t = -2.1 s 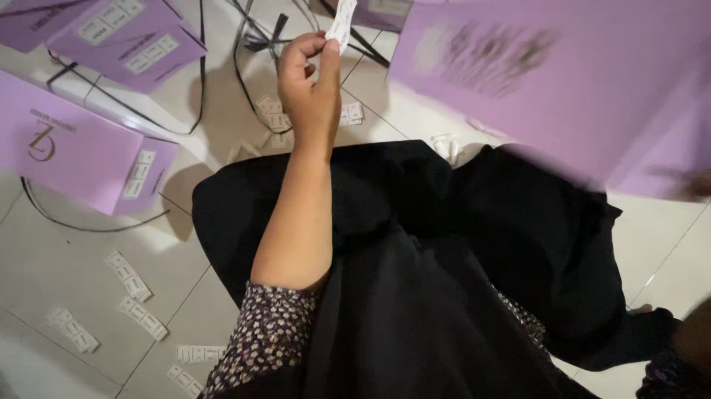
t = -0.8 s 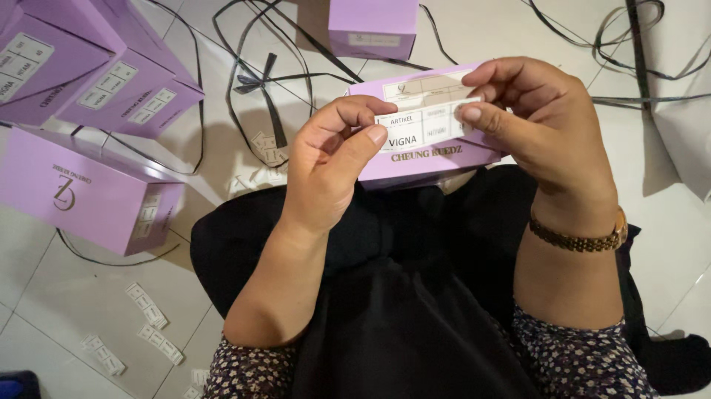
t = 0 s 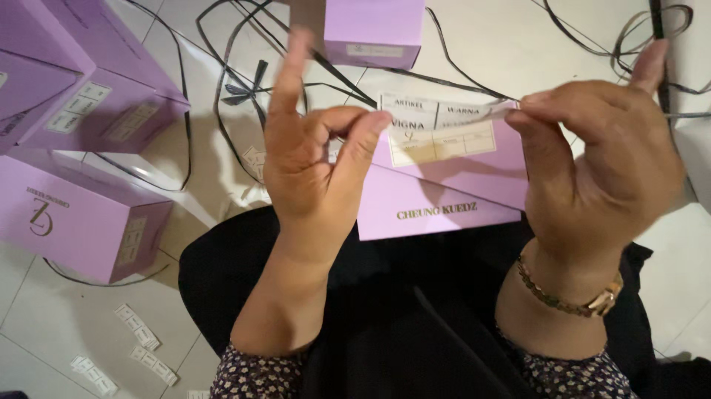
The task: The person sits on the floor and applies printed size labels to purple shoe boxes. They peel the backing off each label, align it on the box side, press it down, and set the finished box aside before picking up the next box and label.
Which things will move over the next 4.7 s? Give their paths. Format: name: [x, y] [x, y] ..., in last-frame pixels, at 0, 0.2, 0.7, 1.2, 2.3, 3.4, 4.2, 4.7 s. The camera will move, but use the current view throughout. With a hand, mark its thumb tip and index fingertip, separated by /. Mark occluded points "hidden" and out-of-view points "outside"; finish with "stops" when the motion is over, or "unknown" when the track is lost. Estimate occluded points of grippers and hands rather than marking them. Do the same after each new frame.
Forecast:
purple shoe box: [442, 177] [442, 177] [442, 177] [442, 177] [436, 255] stops
white printed size 39 label: [447, 115] [441, 120] [444, 131] [446, 148] [443, 243] [436, 240] stops
left hand: [378, 116]/[360, 96] [373, 130]/[353, 93] [373, 142]/[366, 138] [386, 151]/[386, 152] [391, 242]/[381, 244] [387, 240]/[375, 244] stops
right hand: [512, 115]/[529, 109] [511, 125]/[559, 103] [515, 139]/[535, 139] [511, 121]/[522, 128] [489, 219]/[514, 236] [479, 215]/[500, 229] [473, 209]/[489, 226] [503, 205]/[491, 208]

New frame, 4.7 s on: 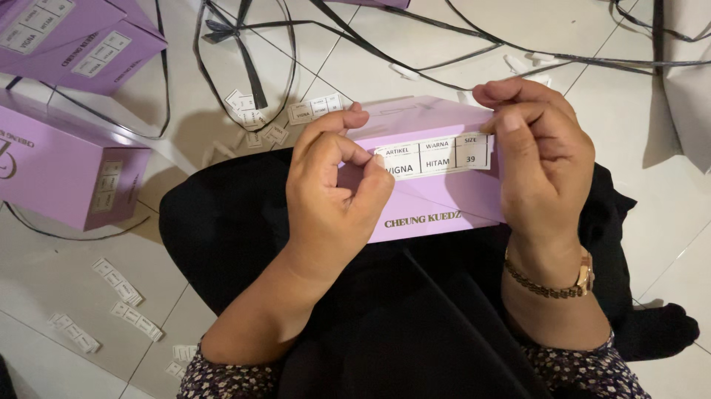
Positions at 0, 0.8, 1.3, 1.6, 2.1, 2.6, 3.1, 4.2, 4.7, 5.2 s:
purple shoe box: [428, 172] [427, 174] [408, 174] [415, 178] [409, 186] [379, 199] outside outside outside outside
white printed size 39 label: [433, 156] [428, 161] [416, 157] [421, 162] [420, 160] [411, 165] outside [47, 188] [28, 196] [28, 196]
left hand: [380, 158]/[366, 163] [374, 163]/[358, 166] [377, 160]/[333, 131] [404, 163]/[356, 114] [384, 165]/[367, 110] [408, 228]/[374, 115] [93, 354]/outside [109, 209]/[13, 233] [307, 121]/[296, 87] [314, 112]/[307, 94]
right hand: [503, 117]/[490, 123] [480, 139]/[487, 103] [470, 156]/[485, 105] [431, 161]/[479, 100] [479, 123]/[485, 96] [464, 140]/[472, 104] [397, 347]/[384, 337] unknown

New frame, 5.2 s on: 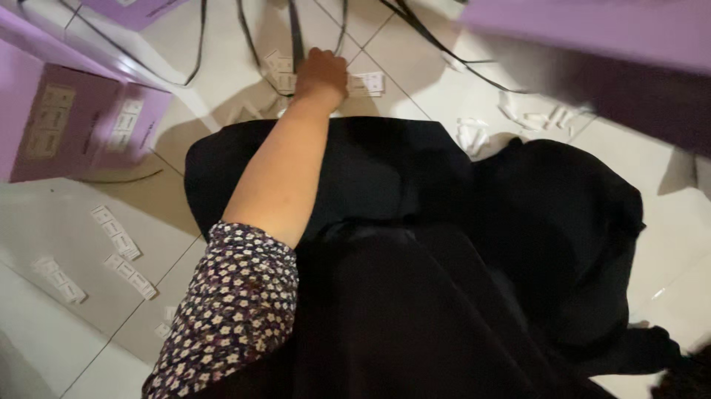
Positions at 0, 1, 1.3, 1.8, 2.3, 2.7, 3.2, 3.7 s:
purple shoe box: hidden [517, 40] [550, 28] stops
white printed size 38 label: hidden [348, 29] [423, 21] [588, 47] [563, 55] [523, 46] [493, 59] [465, 84]
left hand: [342, 88]/[338, 67] [331, 40]/[326, 38] [382, 35]/[383, 21] [456, 112]/[467, 82] [458, 119]/[462, 113] [459, 111]/[467, 100] [455, 117]/[461, 108] [462, 121]/[464, 114]

